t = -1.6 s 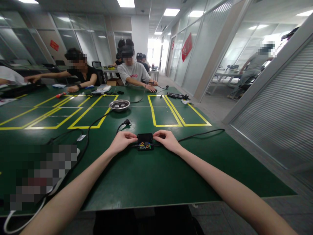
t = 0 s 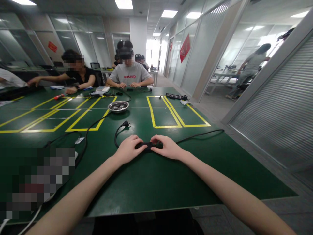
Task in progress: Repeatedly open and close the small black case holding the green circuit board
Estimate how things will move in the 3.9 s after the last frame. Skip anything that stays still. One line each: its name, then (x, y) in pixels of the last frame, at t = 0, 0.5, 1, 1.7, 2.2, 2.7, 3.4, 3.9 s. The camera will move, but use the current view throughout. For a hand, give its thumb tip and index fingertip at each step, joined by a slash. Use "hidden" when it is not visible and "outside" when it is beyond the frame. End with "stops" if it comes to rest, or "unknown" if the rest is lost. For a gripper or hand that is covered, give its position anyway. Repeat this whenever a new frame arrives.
black case lid: (148, 145) (148, 146) (145, 146) (146, 144) (148, 144) (146, 144) (188, 113) (191, 120)
black case base: (148, 149) (148, 151) (145, 150) (146, 149) (148, 148) (146, 147) (187, 116) (191, 123)
left hand: (146, 146)/(143, 147) (149, 156)/(152, 139) (147, 152)/(147, 145) (145, 145)/(143, 147) (146, 149)/(144, 143) (147, 151)/(144, 144) (148, 151)/(151, 143) (148, 154)/(152, 148)
right hand: (150, 150)/(150, 144) (149, 153)/(146, 145) (149, 151)/(144, 144) (152, 148)/(146, 148) (149, 150)/(147, 143) (149, 148)/(144, 140) (185, 116)/(187, 108) (189, 123)/(193, 118)

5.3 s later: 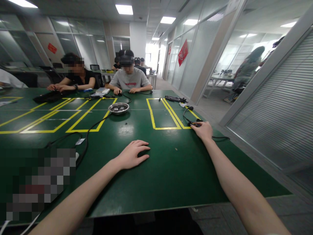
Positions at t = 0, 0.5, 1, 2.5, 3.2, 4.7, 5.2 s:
black case lid: (197, 125) (195, 126) (154, 151) (144, 143) stops
black case base: hidden hidden (152, 157) (146, 159) stops
green circuit board with power cord: (197, 125) (196, 126) (152, 154) (145, 151) (144, 148) (145, 155) (145, 155)
left hand: (148, 156)/(151, 151) (148, 157)/(152, 151) (150, 159)/(152, 145) (147, 158)/(148, 144) (137, 150)/(138, 149) (138, 159)/(136, 157) (138, 159)/(134, 158)
right hand: (191, 125)/(194, 124) (190, 126)/(192, 123) (152, 160)/(145, 152) (149, 149)/(147, 148) (149, 147)/(153, 148) (152, 154)/(152, 155) (153, 155)/(156, 157)

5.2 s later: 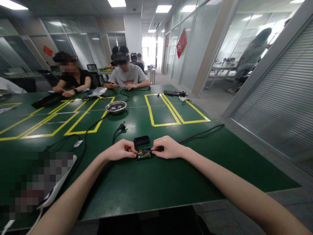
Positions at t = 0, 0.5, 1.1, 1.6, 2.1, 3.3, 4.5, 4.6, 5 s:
black case lid: (142, 140) (142, 140) (142, 140) (142, 140) (143, 143) (144, 151) (147, 148) stops
black case base: (145, 157) (144, 157) (145, 156) (145, 156) (145, 156) (145, 156) (148, 151) stops
left hand: (137, 158)/(133, 156) (137, 155)/(133, 157) (140, 154)/(137, 156) (136, 141)/(135, 140) (138, 146)/(137, 141) (140, 153)/(139, 149) (148, 154)/(138, 153) (147, 153)/(140, 151) (146, 152)/(144, 148)
right hand: (153, 153)/(155, 154) (151, 151)/(154, 153) (149, 151)/(153, 152) (151, 140)/(150, 139) (150, 143)/(147, 140) (150, 151)/(152, 149) (150, 155)/(150, 149) (149, 153)/(150, 149) (148, 151)/(146, 146)

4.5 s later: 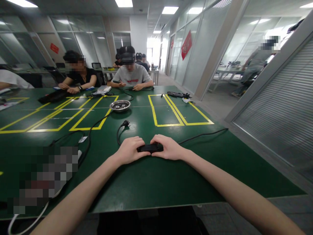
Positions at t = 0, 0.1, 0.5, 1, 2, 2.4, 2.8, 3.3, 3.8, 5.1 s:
black case lid: (150, 147) (150, 146) (149, 146) (149, 145) (181, 116) (191, 117) (210, 112) (197, 120) (199, 119) (165, 131)
black case base: (150, 151) (150, 149) (149, 149) (150, 149) (180, 118) (189, 120) (208, 113) (197, 118) (195, 123) (161, 138)
green circuit board with power cord: hidden hidden hidden hidden hidden hidden hidden hidden (197, 121) (166, 132)
left hand: (150, 153)/(141, 152) (149, 152)/(143, 150) (148, 151)/(146, 147) (148, 150)/(144, 149) (148, 148)/(151, 140) (149, 152)/(153, 147) (149, 153)/(153, 148) (149, 152)/(153, 148) (149, 153)/(152, 148) (149, 150)/(152, 140)
right hand: (152, 154)/(153, 148) (152, 152)/(152, 148) (150, 151)/(148, 146) (151, 153)/(144, 143) (179, 117)/(179, 113) (187, 120)/(191, 115) (204, 114)/(210, 111) (194, 120)/(200, 117) (202, 121)/(203, 120) (165, 136)/(162, 129)

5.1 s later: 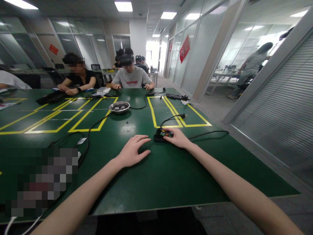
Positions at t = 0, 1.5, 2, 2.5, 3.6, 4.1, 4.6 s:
black case lid: (164, 133) (150, 145) (148, 141) stops
black case base: (160, 139) (150, 159) (150, 159) (150, 159) (149, 155) (149, 152) (148, 153)
green circuit board with power cord: (165, 134) (150, 151) (148, 147) (149, 153) (149, 151) stops
left hand: (149, 152)/(152, 142) (143, 152)/(142, 152) (141, 149)/(140, 150) (143, 156)/(140, 156) (141, 152)/(140, 154) (141, 149)/(138, 152) (140, 142)/(140, 144)
right hand: (164, 137)/(161, 130) (154, 158)/(148, 148) (154, 148)/(152, 142) (158, 151)/(158, 150) (159, 152)/(159, 153) (158, 150)/(157, 152) (154, 140)/(153, 138)

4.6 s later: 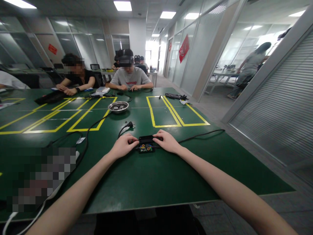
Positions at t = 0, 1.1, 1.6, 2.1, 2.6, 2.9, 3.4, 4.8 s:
black case lid: (146, 139) (145, 140) (145, 140) (145, 143) (147, 146) (147, 148) (149, 148) (150, 145)
left hand: (138, 142)/(138, 143) (139, 142)/(137, 142) (138, 142)/(137, 142) (137, 143)/(137, 144) (143, 147)/(141, 147) (149, 154)/(141, 150) (150, 154)/(142, 151) (148, 152)/(148, 143)
right hand: (153, 139)/(152, 138) (152, 141)/(151, 137) (152, 141)/(151, 137) (151, 144)/(152, 142) (150, 151)/(149, 145) (152, 154)/(150, 146) (152, 155)/(154, 150) (150, 151)/(149, 146)

